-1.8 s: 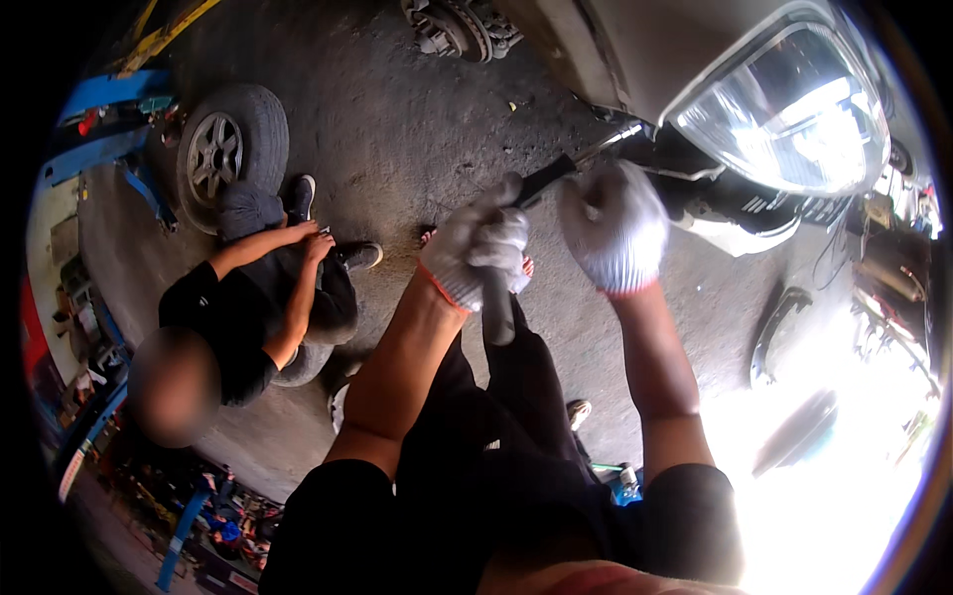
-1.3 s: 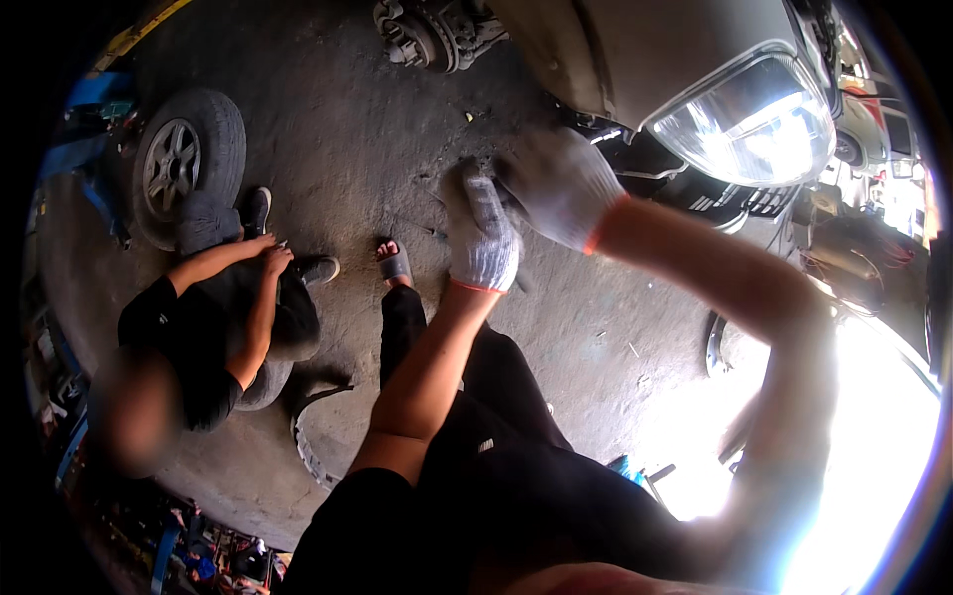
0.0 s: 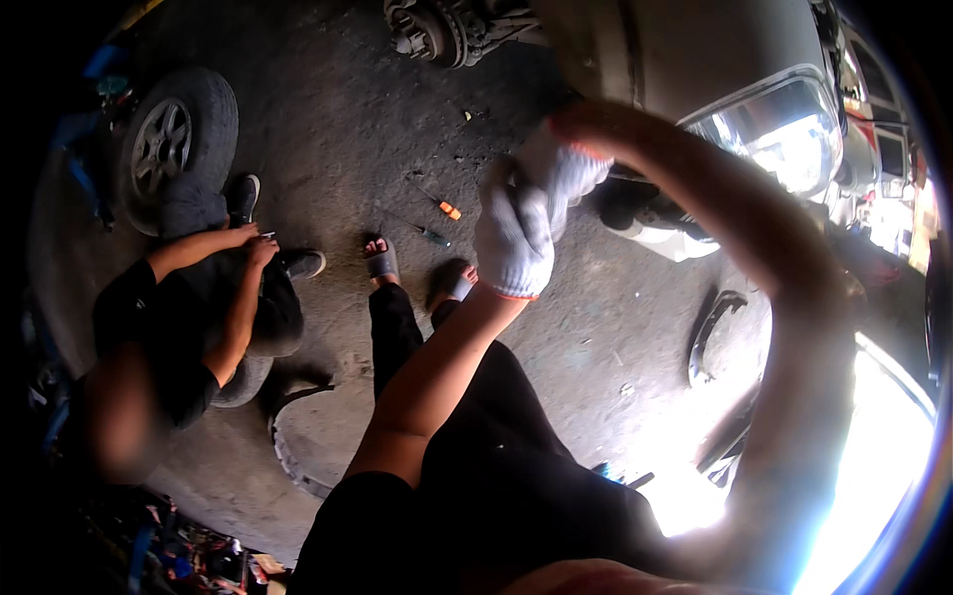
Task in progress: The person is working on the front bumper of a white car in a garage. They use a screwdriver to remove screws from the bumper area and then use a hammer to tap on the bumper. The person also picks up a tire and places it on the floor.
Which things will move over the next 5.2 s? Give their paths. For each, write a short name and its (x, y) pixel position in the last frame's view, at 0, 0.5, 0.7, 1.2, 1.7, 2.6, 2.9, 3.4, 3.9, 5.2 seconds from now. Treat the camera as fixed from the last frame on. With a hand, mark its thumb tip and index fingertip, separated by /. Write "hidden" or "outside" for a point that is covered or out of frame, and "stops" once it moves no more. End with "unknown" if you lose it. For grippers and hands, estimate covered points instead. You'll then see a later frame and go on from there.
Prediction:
black cordless ratchet with socket extension: (514, 176) (491, 193) (484, 187) (477, 188) (481, 205) (437, 237) (380, 271) (368, 203) (472, 145) (463, 150)
left hand: (496, 180)/(491, 164) (465, 167)/(505, 181) (483, 176)/(508, 194) (499, 194)/(493, 183) (462, 172)/(471, 180) (401, 235)/(439, 243) (348, 264)/(379, 282) (353, 202)/(368, 227) (461, 164)/(460, 151) (448, 144)/(459, 160)
right hand: (532, 208)/(542, 197) (525, 192)/(526, 184) (507, 200)/(508, 190) (514, 214)/(524, 204) (523, 181)/(520, 175) (549, 178)/(530, 170) (599, 170)/(580, 171) (516, 187)/(494, 192) (490, 132)/(479, 109) (484, 129)/(473, 114)

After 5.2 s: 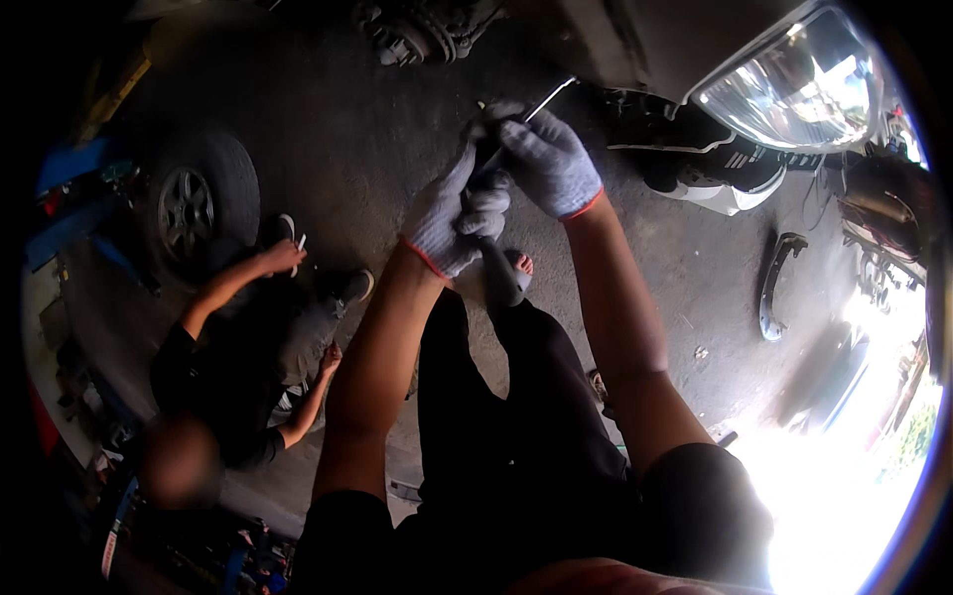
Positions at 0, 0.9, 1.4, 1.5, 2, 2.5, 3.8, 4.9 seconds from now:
black cordless ratchet with socket extension: (490, 156) (444, 133) (473, 168) (495, 187) (491, 149) (516, 184) (503, 171) (517, 165)
left hand: (471, 153)/(488, 168) (408, 154)/(429, 159) (455, 138)/(462, 149) (476, 146)/(480, 150) (482, 152)/(480, 146) (487, 136)/(496, 134) (460, 142)/(477, 153) (488, 163)/(510, 189)
right hand: (507, 129)/(492, 114) (457, 172)/(457, 161) (492, 158)/(490, 146) (518, 170)/(519, 155) (526, 181)/(525, 169) (515, 163)/(523, 151) (513, 160)/(514, 142) (547, 141)/(537, 127)

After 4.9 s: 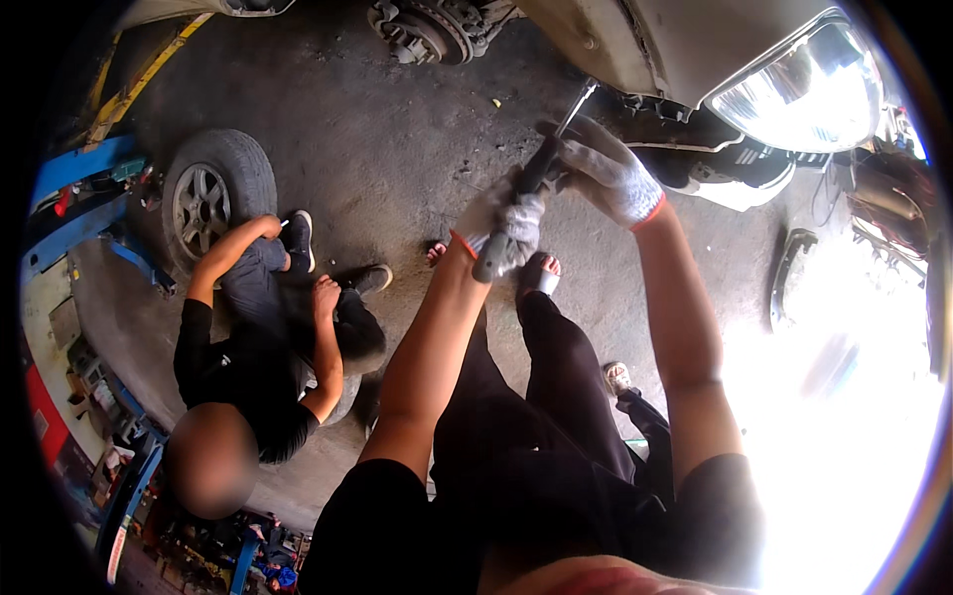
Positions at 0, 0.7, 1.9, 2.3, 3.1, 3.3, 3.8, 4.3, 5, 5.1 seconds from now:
black cordless ratchet with socket extension: (536, 167) (505, 159) (406, 239) (395, 244) (188, 413) (130, 307) hidden (752, 469) (836, 334) (860, 338)
left hand: (507, 163)/(529, 189) (477, 177)/(498, 187) (394, 247)/(405, 247) (382, 250)/(398, 236) (282, 336)/(286, 326) (226, 301)/(230, 286) (181, 231)/(200, 243) (726, 398)/(730, 364) (559, 56)/(577, 49) (580, 67)/(594, 56)
right hand: (566, 147)/(554, 131) (536, 137)/(548, 121) (467, 163)/(479, 156) (473, 160)/(473, 175) unknown

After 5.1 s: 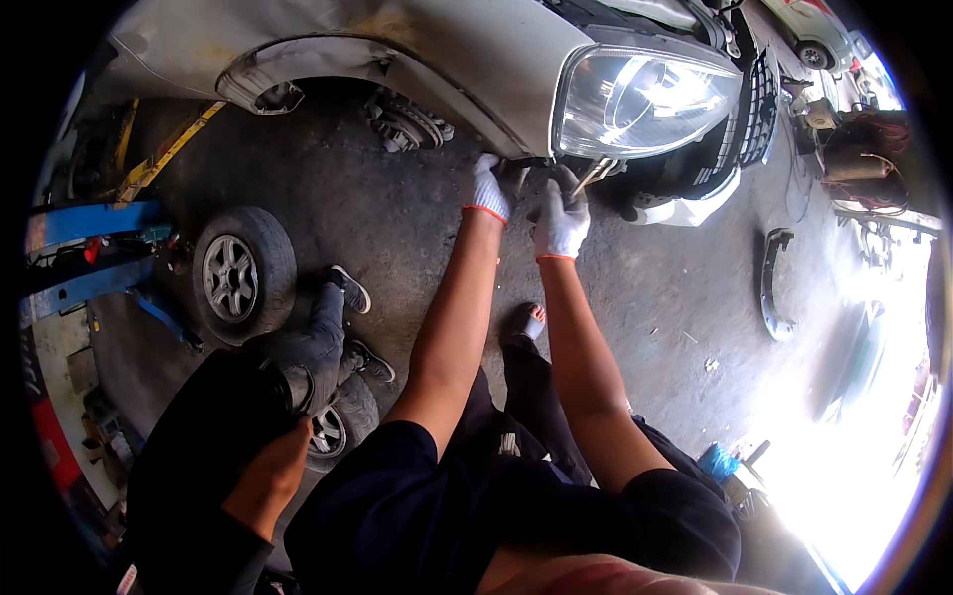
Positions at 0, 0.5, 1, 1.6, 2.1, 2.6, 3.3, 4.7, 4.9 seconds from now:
black cordless ratchet with socket extension: (560, 205) (539, 193) (511, 278) (455, 294) (460, 270) stops
long screwdriver with dark green handle: (489, 291) (489, 291) (489, 291) (489, 291) (500, 244) (506, 166) (522, 165) (552, 164) (551, 161)
left hand: (491, 146)/(501, 137) (497, 165)/(504, 158) (504, 264)/(505, 260) (439, 277)/(438, 281) (459, 211)/(453, 211) (516, 168)/(522, 161) (525, 164)/(536, 171) (544, 175)/(552, 176) (545, 166)/(556, 168)
right hand: (550, 185)/(556, 174) (539, 181)/(556, 161) (504, 278)/(511, 277) (489, 295)/(493, 294) (517, 266)/(519, 263) (535, 242)/(528, 227) (526, 239)/(525, 224) (549, 235)/(543, 222) (553, 235)/(545, 226)

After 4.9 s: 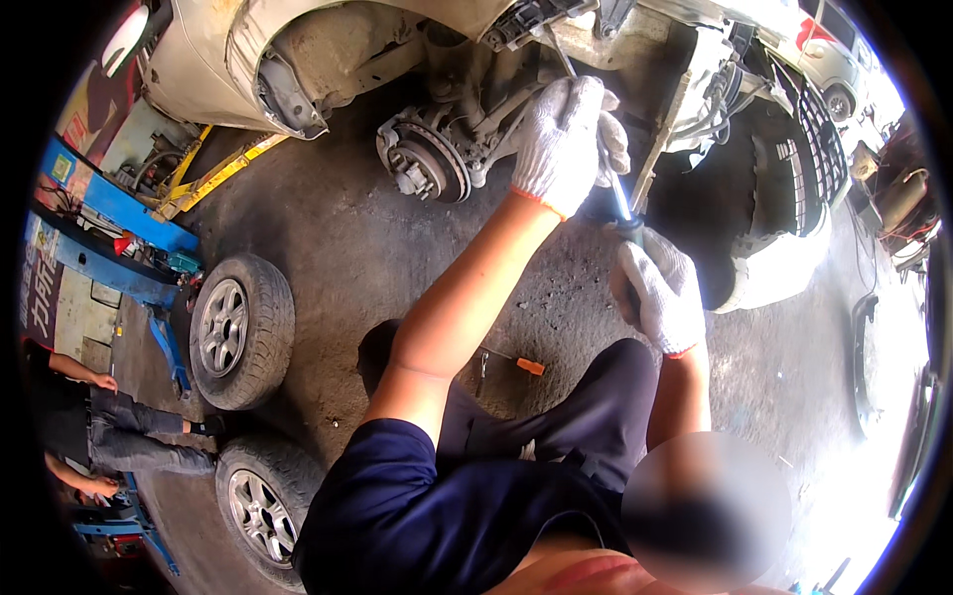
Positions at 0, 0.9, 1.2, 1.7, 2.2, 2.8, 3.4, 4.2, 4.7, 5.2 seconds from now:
long screwdriver with dark green handle: (612, 176) (587, 143) (613, 155) (611, 181) (578, 164) (521, 158) (578, 120) (601, 108) (597, 110) (607, 97)
black plastic bumper bracket: (529, 19) (529, 19) (529, 19) (529, 19) (509, 35) (523, 42) (528, 22) (534, 6) stops
left hand: (591, 80)/(614, 100) (557, 86)/(576, 101) (478, 71)/(487, 65) (490, 35)/(508, 33) (467, 36)/(488, 32) (451, 39)/(473, 38) (446, 39)/(464, 41) (471, 42)/(483, 32) (485, 42)/(495, 26) (484, 42)/(489, 31)
right hand: (628, 245)/(611, 238) (604, 218)/(600, 211) (638, 240)/(623, 233) (632, 269)/(618, 260) (617, 256)/(605, 235) (541, 259)/(551, 215) (629, 185)/(614, 156) (658, 171)/(646, 139) (640, 172)/(635, 138) (662, 162)/(654, 124)

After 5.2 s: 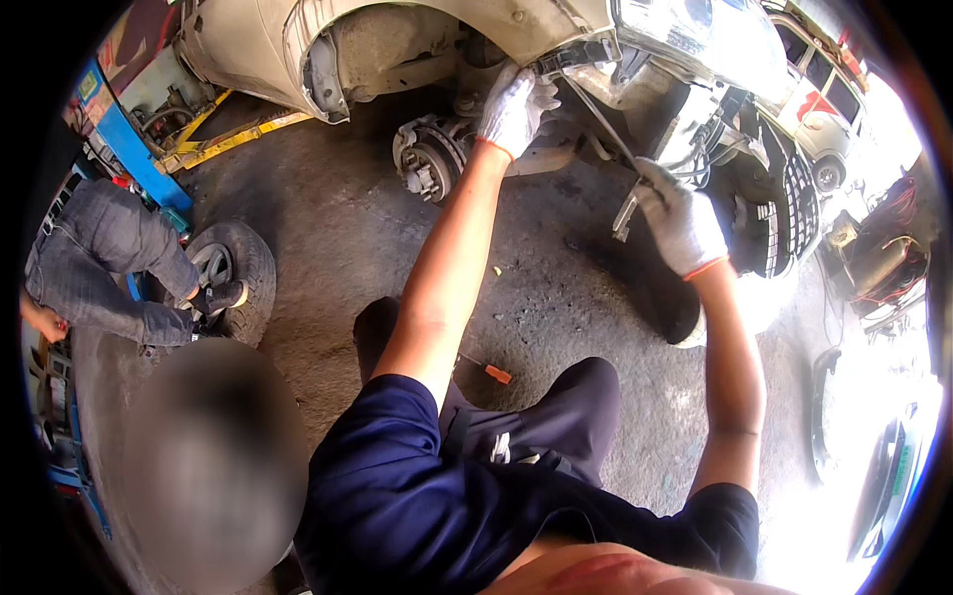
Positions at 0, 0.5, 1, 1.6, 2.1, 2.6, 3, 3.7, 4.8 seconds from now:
long screwdriver with dark green handle: (614, 134) (606, 197) (520, 326) (489, 342) (491, 311) (501, 308) (533, 321) (595, 361) (376, 314)
black plastic bumper bracket: (575, 57) (510, 150) (445, 342) (326, 346) (284, 528) outside outside hidden hidden
left hand: (525, 73)/(531, 64) (467, 151)/(476, 141) (440, 350)/(445, 348) (330, 357)/(333, 359) (307, 537)/(306, 534) (394, 589)/(405, 589) (355, 561)/(352, 556) (293, 365)/(293, 361) (372, 333)/(345, 330)
right hand: (648, 188)/(646, 160) (648, 238)/(643, 210) (538, 352)/(538, 345) (509, 338)/(510, 335) (493, 309)/(497, 303) (502, 300)/(509, 294) (541, 330)/(549, 331) (598, 370)/(614, 373) outside

